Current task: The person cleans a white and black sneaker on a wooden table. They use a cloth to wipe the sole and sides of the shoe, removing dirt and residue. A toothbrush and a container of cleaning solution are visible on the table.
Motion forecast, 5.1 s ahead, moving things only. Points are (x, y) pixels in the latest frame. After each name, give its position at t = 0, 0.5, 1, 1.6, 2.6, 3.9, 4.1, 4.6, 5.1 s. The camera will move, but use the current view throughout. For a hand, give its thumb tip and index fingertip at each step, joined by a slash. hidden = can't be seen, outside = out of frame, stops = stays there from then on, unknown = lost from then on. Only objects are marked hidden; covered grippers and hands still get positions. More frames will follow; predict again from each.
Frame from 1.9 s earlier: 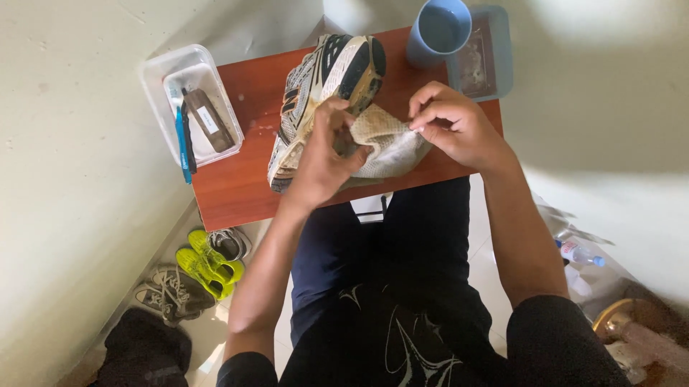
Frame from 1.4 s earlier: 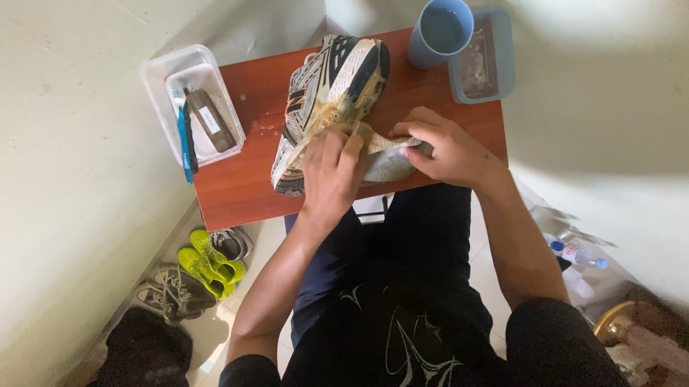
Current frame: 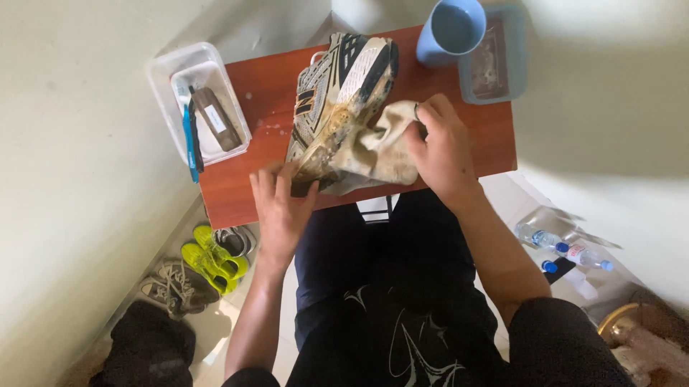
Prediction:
white and black sneaker: (340, 105) (334, 106) (330, 110) (328, 109) stops
stained beige cloth: (379, 151) (400, 160) (377, 160) (371, 167) (373, 155) (403, 142) (406, 159) (396, 153) (380, 149)
left hand: (315, 184)/(296, 165) (317, 182)/(290, 166) (319, 186)/(308, 177) (318, 182)/(309, 173) (322, 188)/(303, 180) (409, 173)/(410, 166) (393, 153)/(403, 160) (383, 126)/(374, 131) (329, 185)/(315, 166)
right hand: (414, 122)/(419, 124) (449, 144)/(451, 141) (366, 81)/(369, 69) (344, 122)/(335, 125) (328, 183)/(313, 191) (427, 119)/(429, 126) (426, 122)/(430, 142) (383, 178)/(394, 130) (400, 115)/(397, 99)

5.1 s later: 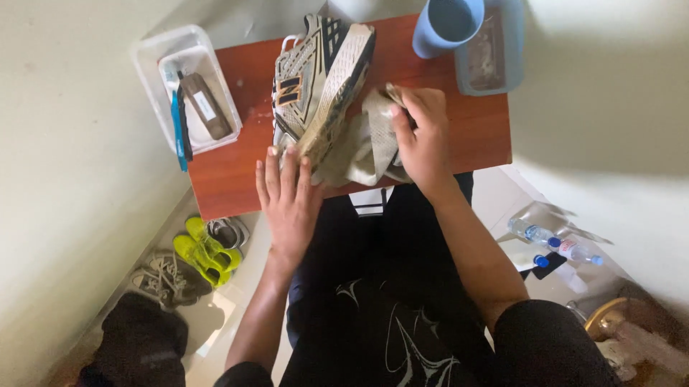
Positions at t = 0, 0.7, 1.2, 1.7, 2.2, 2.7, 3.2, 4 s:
white and black sneaker: (317, 99) (306, 100) (298, 99) (298, 96) (299, 98) (301, 94) (313, 96) (311, 99)
stained beige cloth: (374, 140) (355, 149) (361, 152) (374, 141) (368, 139) (346, 151) (375, 141) (408, 130)
left hand: (322, 176)/(307, 156) (311, 171)/(272, 155) (308, 167)/(265, 146) (310, 172)/(266, 151) (309, 170)/(265, 149) (318, 176)/(279, 154) (322, 173)/(308, 156) (373, 133)/(384, 103)
right hand: (394, 105)/(392, 88) (353, 73)/(347, 55) (330, 107)/(316, 105) (325, 124)/(309, 122) (311, 147)/(301, 158) (346, 141)/(338, 137) (397, 121)/(409, 118) (432, 107)/(439, 60)

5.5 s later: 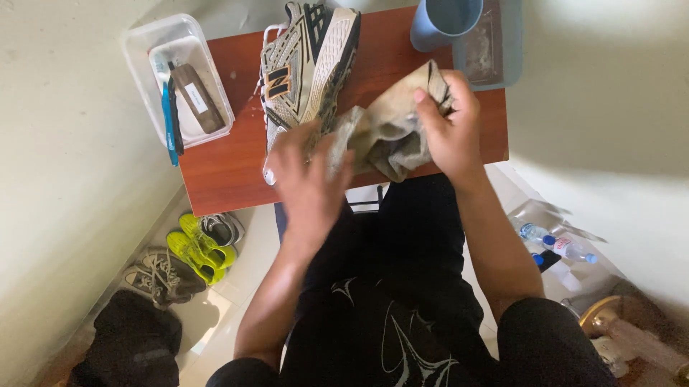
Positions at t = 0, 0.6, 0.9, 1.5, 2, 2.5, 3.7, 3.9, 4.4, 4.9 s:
white and black sneaker: (305, 90) (291, 85) (290, 87) (290, 88) (286, 91) (287, 92) (288, 95) (290, 93) (304, 95) (305, 95)
stained beige cloth: (394, 124) (354, 140) (357, 146) (372, 142) (372, 140) (349, 147) (341, 134) (348, 137) (364, 138) (393, 137)
left hand: (348, 147)/(332, 134) (261, 160)/(257, 155) (259, 162)/(251, 152) (262, 160)/(253, 154) (261, 158)/(254, 155) (260, 162)/(254, 155) (267, 169)/(253, 155) (272, 170)/(259, 158) (295, 170)/(298, 167) (358, 148)/(347, 118)
right hand: (418, 92)/(424, 83) (359, 74)/(344, 60) (348, 101)/(330, 82) (325, 126)/(307, 127) (343, 136)/(329, 134) (332, 125)/(319, 120) (332, 124)/(338, 101) (348, 131)/(348, 103) (384, 126)/(377, 108) (414, 109)/(401, 108)

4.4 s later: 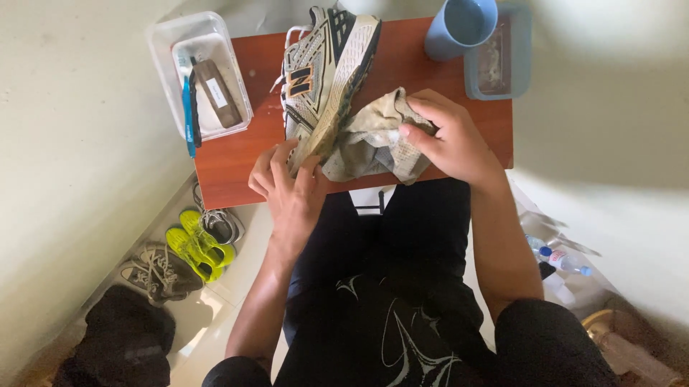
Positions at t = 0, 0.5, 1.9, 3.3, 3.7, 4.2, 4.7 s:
white and black sneaker: (325, 91) (327, 91) (327, 91) (327, 91) (327, 91) (312, 89) (312, 86)
stained beige cloth: (381, 135) (410, 136) (419, 144) (411, 140) (384, 135) (381, 144) (377, 135)
left hand: (310, 164)/(315, 161) (373, 146)/(367, 115) (392, 119)/(399, 109) (407, 120)/(402, 121) (355, 155)/(345, 128) (287, 159)/(281, 146) (285, 154)/(278, 146)
right hand: (402, 125)/(395, 108) (432, 109)/(419, 108) (427, 135)/(426, 109) (393, 147)/(401, 109) (395, 124)/(396, 118) (352, 104)/(345, 83) (318, 144)/(300, 138)

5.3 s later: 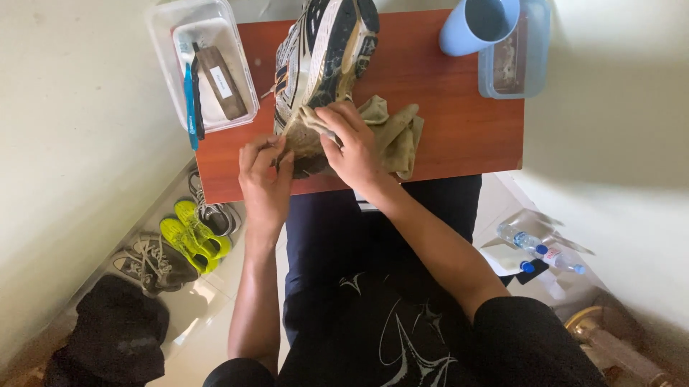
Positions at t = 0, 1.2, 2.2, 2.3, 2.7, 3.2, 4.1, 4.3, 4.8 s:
left hand: (289, 152)/(283, 145) (288, 154)/(284, 143) (280, 153)/(279, 143) (281, 154)/(279, 144) (278, 152)/(275, 145) (276, 152)/(272, 145) (281, 152)/(276, 143) (277, 152)/(272, 145) (275, 153)/(274, 142)
right hand: (324, 126)/(314, 113) (353, 141)/(339, 133) (350, 105)/(338, 105) (343, 112)/(339, 117) (364, 96)/(353, 80) (365, 134)/(349, 129) (311, 159)/(285, 154) (322, 175)/(306, 174) (362, 96)/(357, 78)

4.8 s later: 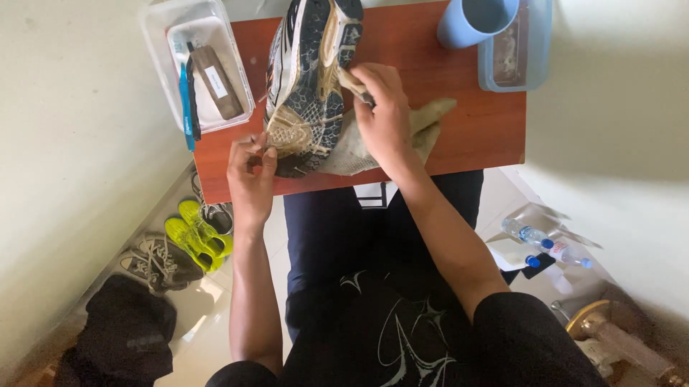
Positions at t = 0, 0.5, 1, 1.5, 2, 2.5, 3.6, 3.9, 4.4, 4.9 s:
stained beige cloth: (385, 138) (399, 135) (377, 138) (393, 137) (389, 134) (392, 133) (387, 135) (374, 135) (368, 133) (379, 128)
left hand: (271, 150)/(269, 139) (269, 148)/(266, 141) (273, 151)/(269, 137) (272, 151)/(267, 136) (271, 150)/(268, 136) (271, 150)/(268, 140) (271, 150)/(269, 142) (272, 148)/(268, 138) (263, 149)/(262, 137) (257, 150)/(254, 140)
right hand: (357, 90)/(351, 72) (352, 131)/(339, 126) (293, 155)/(279, 153) (355, 158)/(345, 148) (330, 139)/(317, 143) (338, 102)/(337, 111) (335, 112)/(322, 107) (301, 153)/(284, 153) (395, 110)/(398, 99) (413, 102)/(422, 97)

